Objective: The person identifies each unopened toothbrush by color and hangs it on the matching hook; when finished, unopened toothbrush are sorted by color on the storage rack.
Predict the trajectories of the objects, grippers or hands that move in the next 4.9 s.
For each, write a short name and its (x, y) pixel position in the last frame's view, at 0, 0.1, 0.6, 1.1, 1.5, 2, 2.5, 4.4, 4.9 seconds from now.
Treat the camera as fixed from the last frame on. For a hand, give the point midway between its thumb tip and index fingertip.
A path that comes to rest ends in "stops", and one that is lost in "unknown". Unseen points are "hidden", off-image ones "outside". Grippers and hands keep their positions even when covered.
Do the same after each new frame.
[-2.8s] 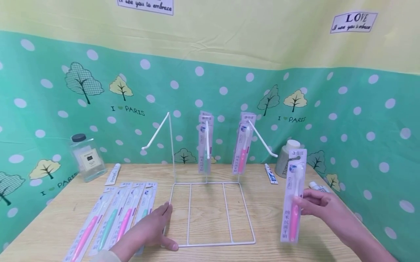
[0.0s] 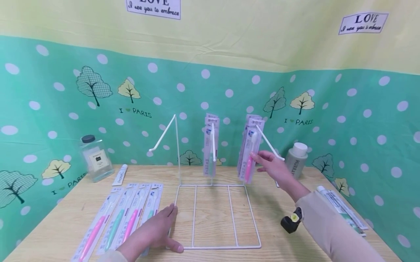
right hand: (251, 154) (252, 155) (261, 185) (252, 225) (249, 227) stops

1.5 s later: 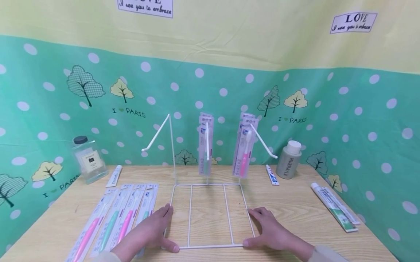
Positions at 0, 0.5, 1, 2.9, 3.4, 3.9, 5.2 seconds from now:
packaged pink toothbrush: (93, 226) (93, 226) (93, 226) (91, 226) (89, 225) (92, 211) (217, 204)
left hand: (170, 230) (171, 230) (171, 230) (87, 224) (86, 224) (91, 210) (215, 214)

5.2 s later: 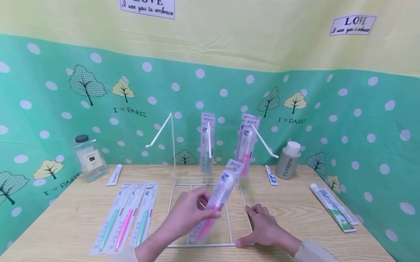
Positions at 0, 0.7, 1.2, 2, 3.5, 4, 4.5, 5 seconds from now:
packaged pink toothbrush: (217, 202) (264, 194) (257, 183) (250, 158) (246, 151) stops
left hand: (214, 213) (260, 209) (256, 192) (250, 165) (181, 188) (117, 200) (108, 214) (107, 219)

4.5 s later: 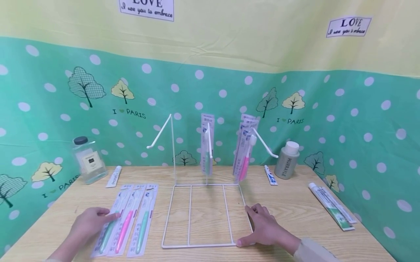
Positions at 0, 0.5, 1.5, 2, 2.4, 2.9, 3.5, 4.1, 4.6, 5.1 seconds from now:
packaged green toothbrush: (112, 220) (112, 220) (102, 207) (129, 188) (167, 191) (205, 202) (206, 187) (208, 171) (207, 157) (206, 153)
left hand: (108, 216) (107, 221) (100, 209) (124, 191) (164, 199) (200, 214) (205, 202) (207, 180) (205, 164) (204, 161)

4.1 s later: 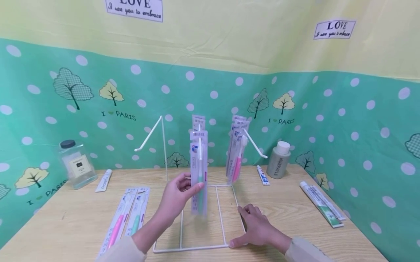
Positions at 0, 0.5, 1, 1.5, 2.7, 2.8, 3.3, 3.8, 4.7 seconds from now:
packaged green toothbrush: (199, 172) (199, 158) (198, 155) stops
packaged pink toothbrush: (117, 223) (117, 223) (117, 223) (117, 223) (117, 223) (117, 223) (116, 224) (116, 225) (109, 220)
left hand: (199, 182) (197, 166) (195, 163) (193, 158) (129, 187) (120, 194) (114, 217) (115, 223) (110, 214)

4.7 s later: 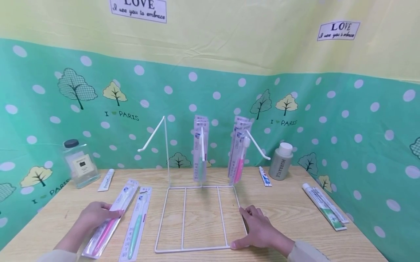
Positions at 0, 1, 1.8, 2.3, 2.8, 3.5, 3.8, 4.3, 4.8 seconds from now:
packaged pink toothbrush: (112, 219) (175, 200) (247, 202) (263, 190) (260, 189) (251, 180) (247, 169) (244, 161) (242, 159)
left hand: (112, 213) (174, 204) (245, 212) (264, 201) (261, 199) (252, 187) (247, 175) (244, 167) (242, 165)

